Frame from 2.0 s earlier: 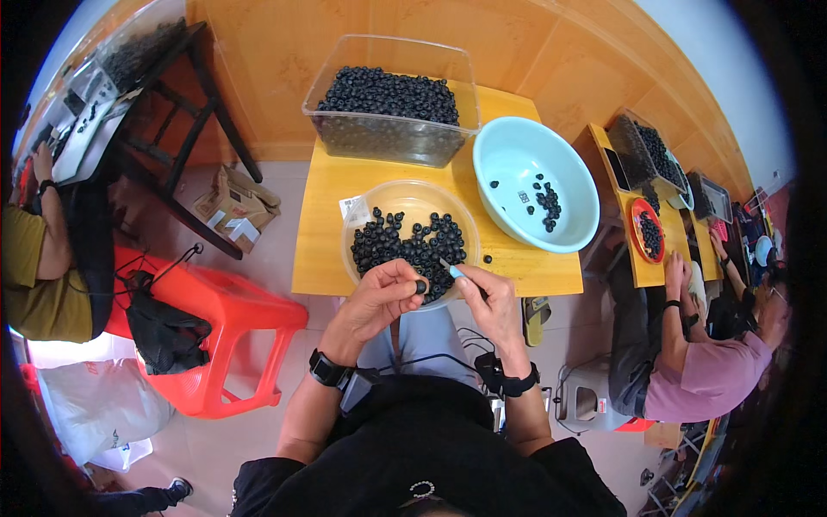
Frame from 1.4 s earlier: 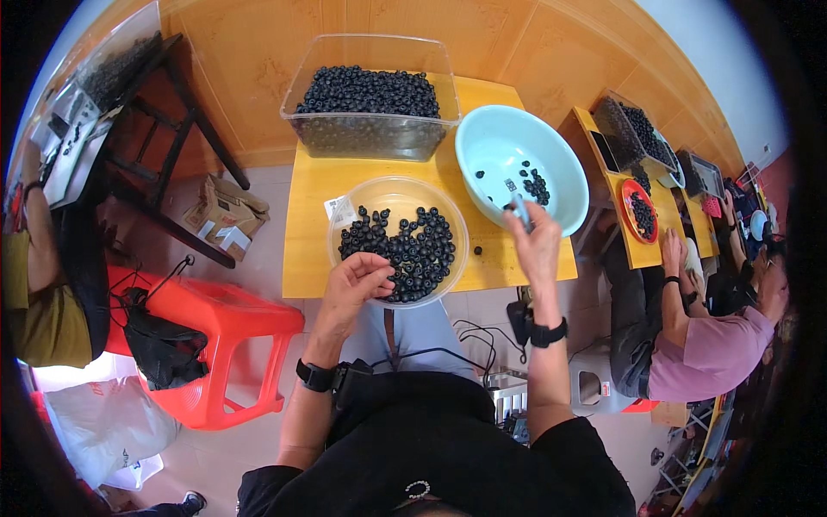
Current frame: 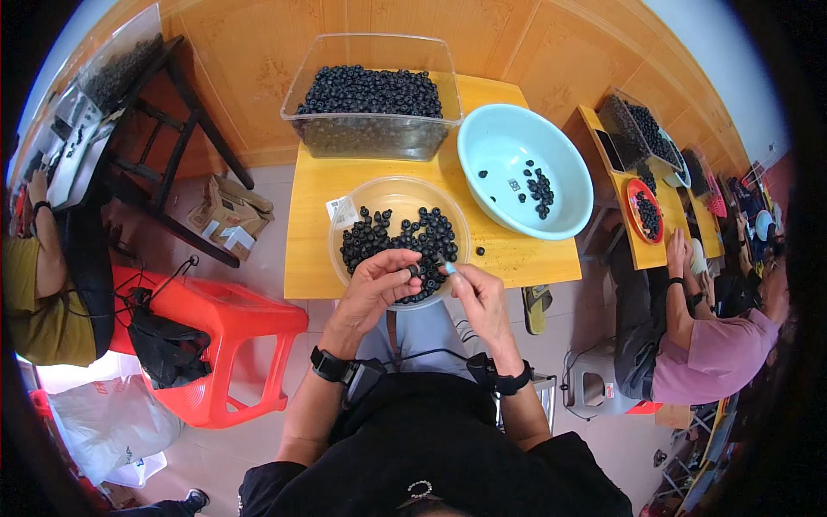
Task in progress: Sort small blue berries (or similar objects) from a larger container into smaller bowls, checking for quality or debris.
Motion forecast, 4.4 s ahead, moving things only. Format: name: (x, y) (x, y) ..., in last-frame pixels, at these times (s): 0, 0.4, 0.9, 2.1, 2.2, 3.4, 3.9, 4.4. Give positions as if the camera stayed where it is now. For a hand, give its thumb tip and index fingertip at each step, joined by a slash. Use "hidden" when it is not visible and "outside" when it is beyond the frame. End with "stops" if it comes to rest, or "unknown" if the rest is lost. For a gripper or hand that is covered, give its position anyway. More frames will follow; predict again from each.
small knife with light blue handle: (450, 268) (429, 286) (428, 285) (535, 201) (537, 204) (450, 447) (520, 390) (475, 262)
left hand: (406, 272)/(414, 260) (402, 274)/(410, 262) (401, 275)/(404, 269) (390, 276)/(393, 269) (386, 276)/(389, 269) (371, 275)/(377, 272) (357, 243)/(364, 236) (366, 225)/(370, 215)
right hand: (451, 278)/(449, 271) (430, 296)/(431, 282) (431, 295)/(432, 280) (514, 215)/(524, 201) (515, 219)/(524, 209) (452, 474)/(440, 474) (515, 423)/(513, 428) (470, 267)/(471, 246)

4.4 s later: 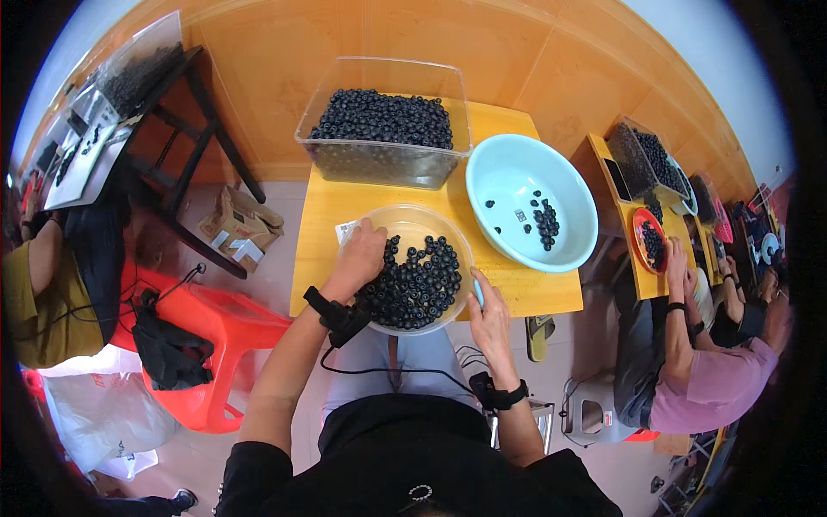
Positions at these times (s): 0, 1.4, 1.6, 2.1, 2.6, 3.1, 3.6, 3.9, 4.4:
small knife with light blue handle: (478, 291) (447, 292) (441, 294) (422, 312) (425, 313) (458, 293) (424, 322) (534, 229) (481, 284)
small round black piece: hidden (402, 289) (405, 292) (411, 300) (411, 301) (410, 313) (491, 258) (527, 231) hidden
left hand: (373, 249)/(378, 240) (395, 291)/(409, 276) (396, 292)/(405, 279) (401, 298)/(408, 288) (400, 299)/(407, 292) (399, 313)/(403, 306) (410, 320)/(413, 305) (393, 299)/(393, 289) (435, 312)/(431, 301)
right hand: (472, 295)/(474, 275) (453, 305)/(455, 289) (448, 309)/(452, 291) (430, 327)/(430, 305) (434, 324)/(432, 302) (466, 304)/(463, 288) (417, 332)/(419, 312) (520, 243)/(530, 232) (472, 291)/(477, 281)

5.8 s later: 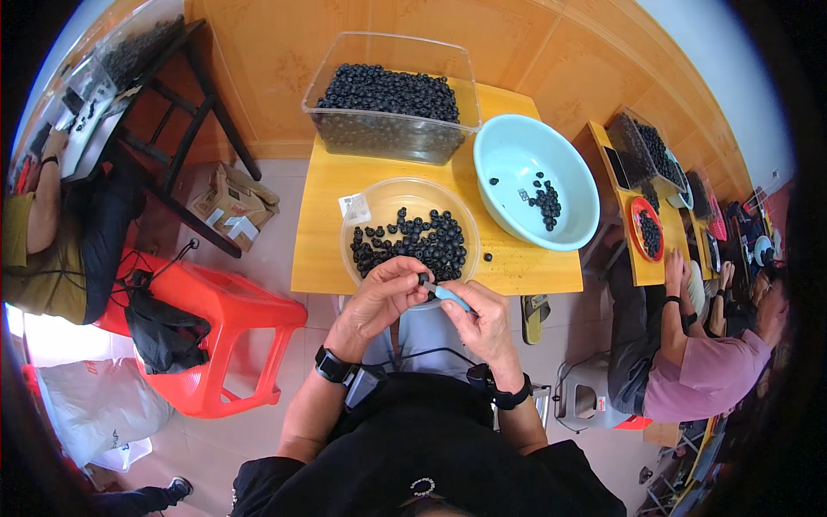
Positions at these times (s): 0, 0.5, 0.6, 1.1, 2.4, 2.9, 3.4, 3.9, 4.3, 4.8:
small knife with light blue handle: (445, 293) (441, 293) (441, 293) (439, 290) (535, 216) (438, 269) (450, 260) (448, 272) (448, 275) (439, 290)
small round black piece: (423, 278) (427, 280) (426, 279) (424, 281) (528, 217) hidden hidden hidden hidden hidden
left hand: (412, 278)/(419, 265) (416, 280)/(422, 270) (415, 279)/(421, 271) (413, 278)/(417, 273) (397, 271)/(400, 266) (390, 271)/(394, 269) (394, 271)/(398, 268) (415, 279)/(423, 269) stops

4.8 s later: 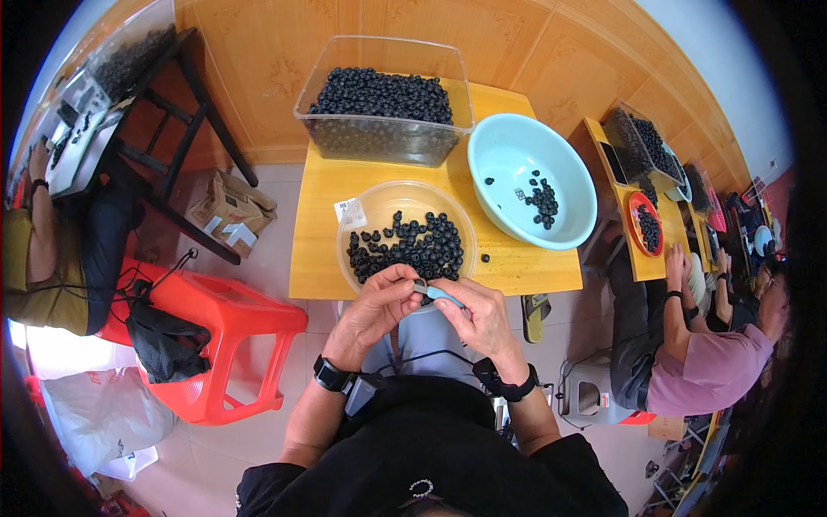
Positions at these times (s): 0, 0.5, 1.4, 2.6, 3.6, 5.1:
small knife with light blue handle: (435, 293) (448, 270) (441, 287) (415, 249) (428, 277) (428, 287)
small round black piece: (420, 284) (418, 304) (420, 305) hidden hidden hidden
left hand: (408, 282)/(413, 273) (406, 295)/(409, 290) (413, 305)/(410, 290) (380, 276)/(385, 272) (405, 280)/(413, 266) (401, 281)/(405, 276)
right hand: (438, 302)/(438, 286) (450, 284)/(450, 271) (422, 303)/(423, 293) (424, 263)/(423, 248) (417, 293)/(411, 280) (436, 293)/(433, 278)

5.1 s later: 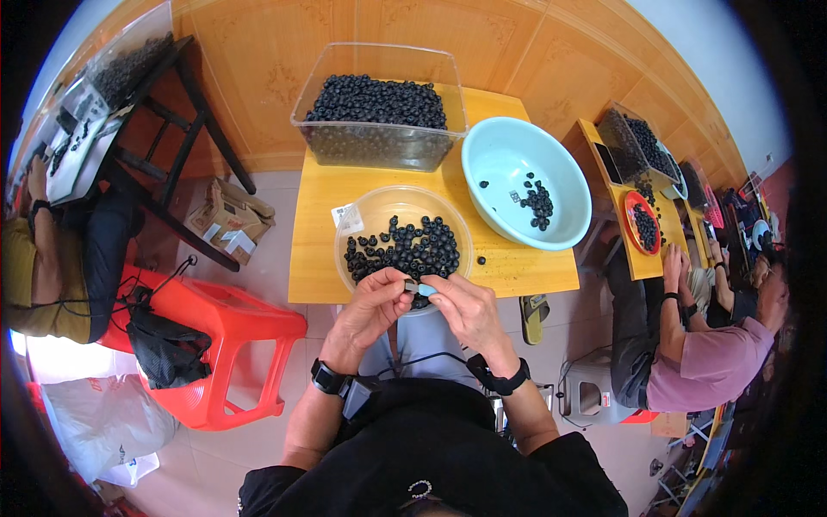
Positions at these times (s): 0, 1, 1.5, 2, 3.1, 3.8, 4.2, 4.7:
small knife with light blue handle: (425, 290) (425, 303) (517, 217) (411, 265) (468, 267) (475, 276) (464, 275) (450, 273)
small round black piece: hidden hidden hidden hidden (445, 275) (462, 267) (461, 270) (439, 266)
left hand: (399, 284)/(402, 279) (413, 304)/(413, 289) (368, 274)/(370, 269) unknown
right hand: (434, 295)/(430, 281) (416, 316)/(417, 299) (504, 228)/(514, 213) (420, 279)/(423, 268) (447, 280)/(447, 264) (480, 284)/(476, 270) unknown

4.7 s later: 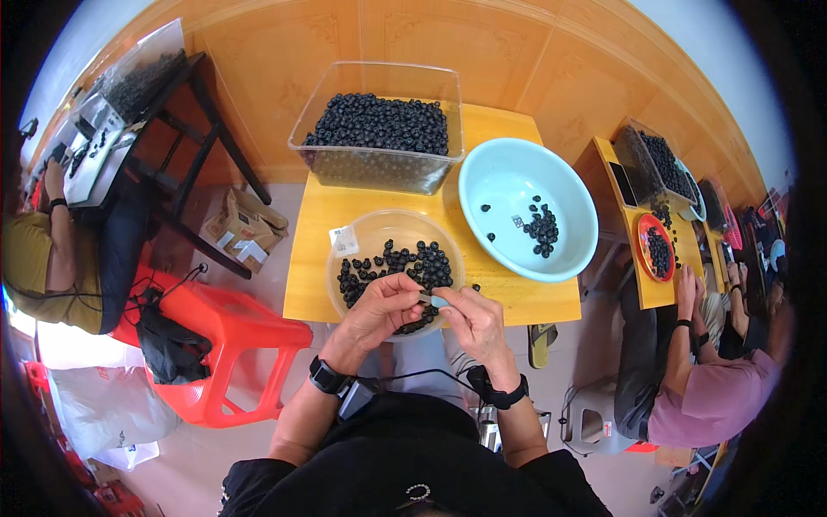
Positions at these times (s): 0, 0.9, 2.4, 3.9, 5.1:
small knife with light blue handle: (438, 301) (454, 283) (415, 274) (418, 313) (502, 252)
left hand: (413, 295)/(416, 291) (390, 303)/(393, 291) (380, 288)/(391, 279) (391, 302)/(399, 292) (379, 296)/(382, 288)
right hand: (445, 303)/(444, 288) (446, 293)/(456, 277) (397, 299)/(395, 289) (420, 321)/(420, 304) (493, 261)/(501, 250)

